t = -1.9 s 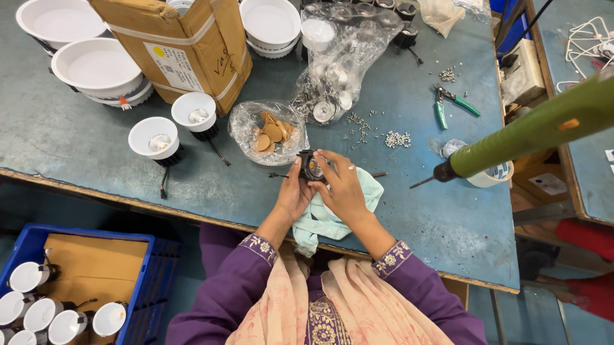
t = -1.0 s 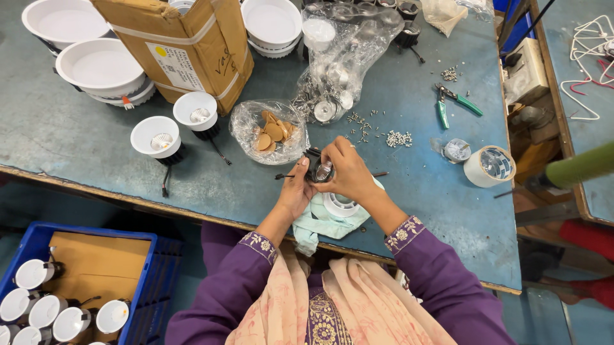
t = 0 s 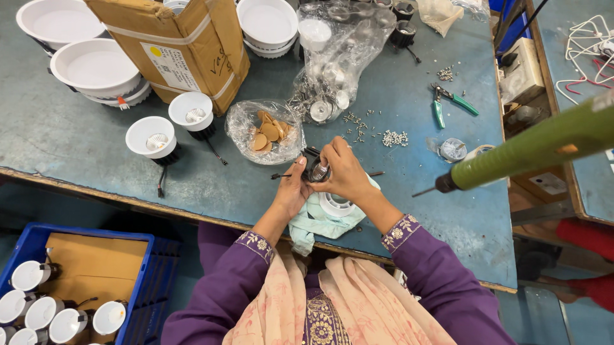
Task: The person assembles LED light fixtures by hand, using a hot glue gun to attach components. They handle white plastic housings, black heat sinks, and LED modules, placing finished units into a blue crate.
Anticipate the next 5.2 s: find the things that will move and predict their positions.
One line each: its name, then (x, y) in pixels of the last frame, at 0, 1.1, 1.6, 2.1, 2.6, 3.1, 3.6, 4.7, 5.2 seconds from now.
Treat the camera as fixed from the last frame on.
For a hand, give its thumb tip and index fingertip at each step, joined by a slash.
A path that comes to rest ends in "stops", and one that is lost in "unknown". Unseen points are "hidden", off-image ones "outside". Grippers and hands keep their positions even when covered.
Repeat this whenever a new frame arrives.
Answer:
black heat sink with LED module: (317, 169) (311, 165) (344, 156) (326, 163) (328, 163) (324, 167) (334, 174) (329, 183) (318, 188)
small silver reflector cup: (319, 171) (312, 166) (344, 156) (328, 162) (325, 162) (318, 166) (332, 172) (326, 183) (312, 187)
left hand: (300, 158)/(312, 158) (292, 154)/(314, 161) (312, 139)/(307, 130) (329, 175)/(326, 148) (326, 172)/(318, 146) (319, 174)/(309, 153) (310, 193)/(323, 176) (313, 211)/(322, 178) (313, 216)/(317, 176)
right hand: (312, 182)/(326, 164) (337, 176)/(344, 154) (328, 170)/(349, 138) (319, 178)/(331, 146) (322, 176)/(328, 145) (314, 183)/(323, 149) (323, 195)/(330, 155) (322, 205)/(326, 160) (314, 209)/(314, 168)

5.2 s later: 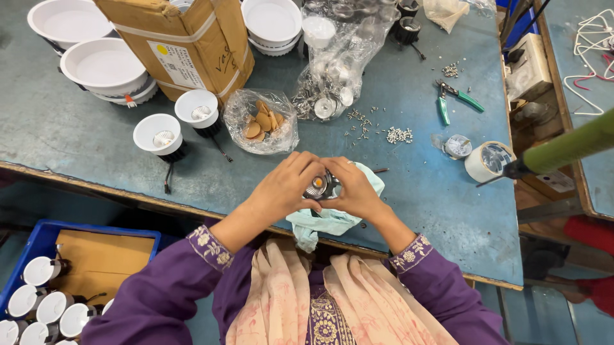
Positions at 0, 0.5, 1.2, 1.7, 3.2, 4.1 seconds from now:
black heat sink with LED module: (322, 185) (319, 190) (319, 187) (324, 167) (321, 170) (328, 166)
small silver reflector cup: (317, 184) (312, 190) (310, 188) (320, 167) (314, 171) (323, 165)
left hand: (317, 212)/(321, 173) (315, 214)/(315, 177) (315, 209)/(312, 177) (318, 176)/(310, 156) (319, 177)/(304, 159) (299, 161)/(283, 151)
right hand: (318, 206)/(318, 165) (316, 209)/(314, 173) (317, 205)/(313, 169) (317, 183)/(327, 147) (314, 186)/(322, 151) (319, 182)/(332, 149)

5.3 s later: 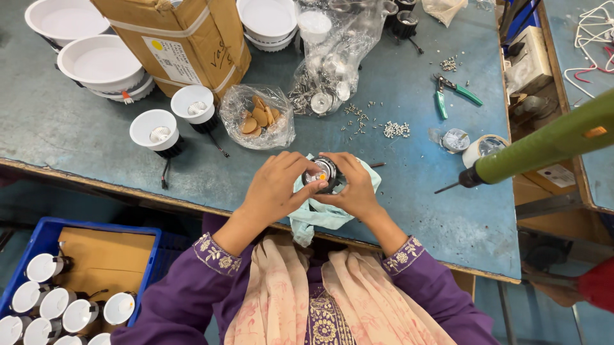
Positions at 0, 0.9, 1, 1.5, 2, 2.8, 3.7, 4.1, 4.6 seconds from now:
black heat sink with LED module: (323, 175) (318, 286) (321, 291) (331, 259) (330, 241) (332, 239) (328, 234) (336, 248) (334, 277)
small silver reflector cup: (317, 176) (320, 225) (321, 230) (323, 258) (324, 240) (326, 241) (322, 235) (332, 251) (327, 277)
left hand: (323, 186)/(315, 171) (311, 289)/(305, 291) (313, 293)/(307, 295) (313, 268)/(311, 260) (317, 247)/(312, 232) (325, 230)/(315, 222) (319, 225)/(313, 215) (324, 243)/(334, 230) (320, 264)/(328, 250)
right hand: (314, 192)/(323, 155) (315, 310)/(314, 259) (319, 316)/(319, 262) (321, 288)/(326, 235) (317, 263)/(328, 217) (315, 244)/(333, 218) (314, 241)/(337, 211) (320, 260)/(326, 209) (328, 291)/(328, 247)

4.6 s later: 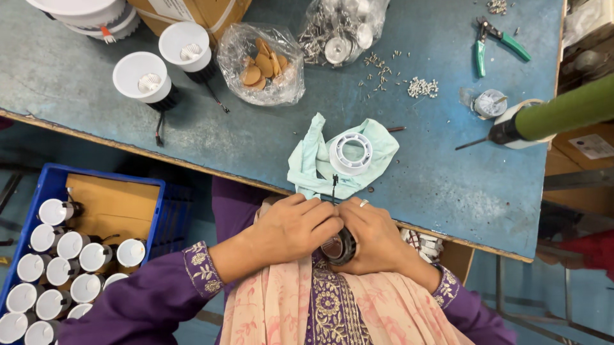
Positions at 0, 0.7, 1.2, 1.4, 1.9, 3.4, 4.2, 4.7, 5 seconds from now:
black heat sink with LED module: (339, 246) (359, 211) (387, 197) (403, 173) (387, 168) (411, 158) stops
small silver reflector cup: (332, 246) (321, 201) (328, 194) (332, 150) outside hidden hidden hidden hidden
white plastic light housing: (351, 153) (351, 153) (351, 153) (351, 153) (351, 153) (351, 153) (372, 135) (491, 190) (484, 180)
white plastic light housing: (142, 77) (142, 77) (142, 77) (142, 77) (142, 77) (154, 69) (181, 168) (244, 161) (259, 171)
black heat sink with LED module: (164, 100) (164, 100) (164, 100) (164, 100) (164, 100) (169, 98) (210, 174) (270, 177) (280, 185)
left hand: (325, 233)/(334, 221) (314, 190)/(312, 185) (316, 184)/(311, 187) (321, 140)/(314, 138) outside (181, 85)/(151, 46) (191, 165)/(173, 135) (244, 160)/(252, 132) (250, 159)/(278, 147)
right hand: (332, 257)/(334, 216) (333, 223)/(351, 185) (358, 197)/(394, 171) (375, 174)/(404, 154) (365, 170)/(391, 152) (399, 169)/(429, 154) (355, 160)/(381, 117) (464, 197)/(512, 174) (463, 184)/(513, 165)

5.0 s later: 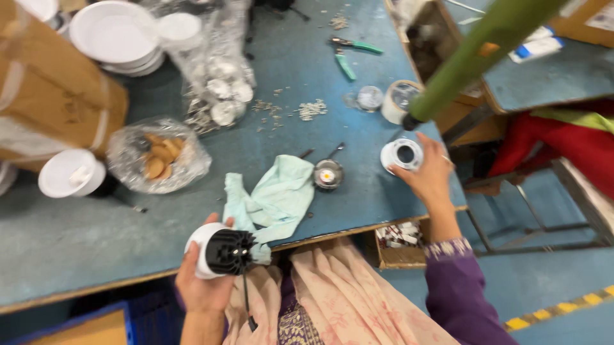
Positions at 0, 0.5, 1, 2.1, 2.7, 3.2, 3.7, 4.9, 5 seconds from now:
white plastic light housing: (204, 249) (272, 217) (273, 210) (290, 208) stops
black heat sink with LED module: (229, 252) (289, 211) (283, 199) (284, 197) (287, 191) (296, 192) stops
green electric screwdriver: (475, 56) (475, 56) (475, 56) (446, 76) (340, 166) (277, 202) (263, 211) (287, 191) (281, 193)
left hand: (191, 243)/(216, 216) (254, 197)/(281, 186) (270, 234)/(259, 193) (292, 223)/(301, 189) (299, 169)/(306, 177) (306, 167)/(314, 180) stops
right hand: (392, 166)/(419, 134) (285, 241)/(287, 186) (287, 223)/(277, 178) (447, 69)/(496, 28) (503, 126)/(396, 110) (437, 175)/(341, 149) (423, 197)/(336, 151) (412, 181)/(344, 142) (406, 182)/(340, 145)

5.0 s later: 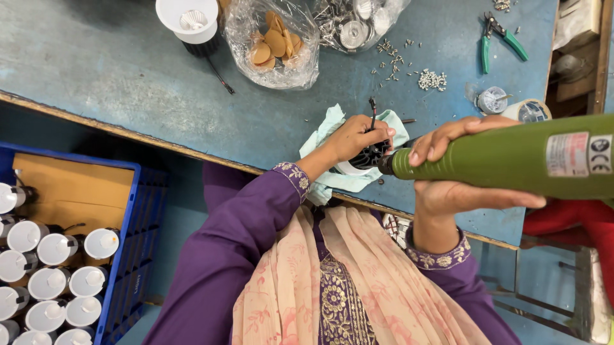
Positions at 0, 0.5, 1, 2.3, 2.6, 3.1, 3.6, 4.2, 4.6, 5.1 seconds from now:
black heat sink with LED module: (368, 152) (368, 149) (364, 142) (347, 153) (347, 153) (344, 151) (344, 155) (342, 148) (335, 113) (320, 107)
green electric screwdriver: (508, 158) (511, 135) (564, 148) (504, 138) (487, 124) (487, 119) (435, 81) (467, 82) (575, 106) outside
left hand: (391, 134)/(387, 150) (391, 128)/(387, 144) (383, 168)/(362, 119) (352, 179)/(365, 140) (353, 177)/(365, 140) (351, 176)/(359, 138) (353, 179)/(368, 131) (349, 179)/(355, 131) (341, 116)/(343, 92) (296, 78)/(323, 89)
right hand: (538, 206)/(473, 133) (573, 184)/(487, 121) outside/(611, 117) (546, 201)/(470, 124) (529, 194)/(450, 115) (510, 176)/(461, 105) (469, 151)/(424, 95) (533, 148)/(439, 94) outside (369, 163)/(390, 144)

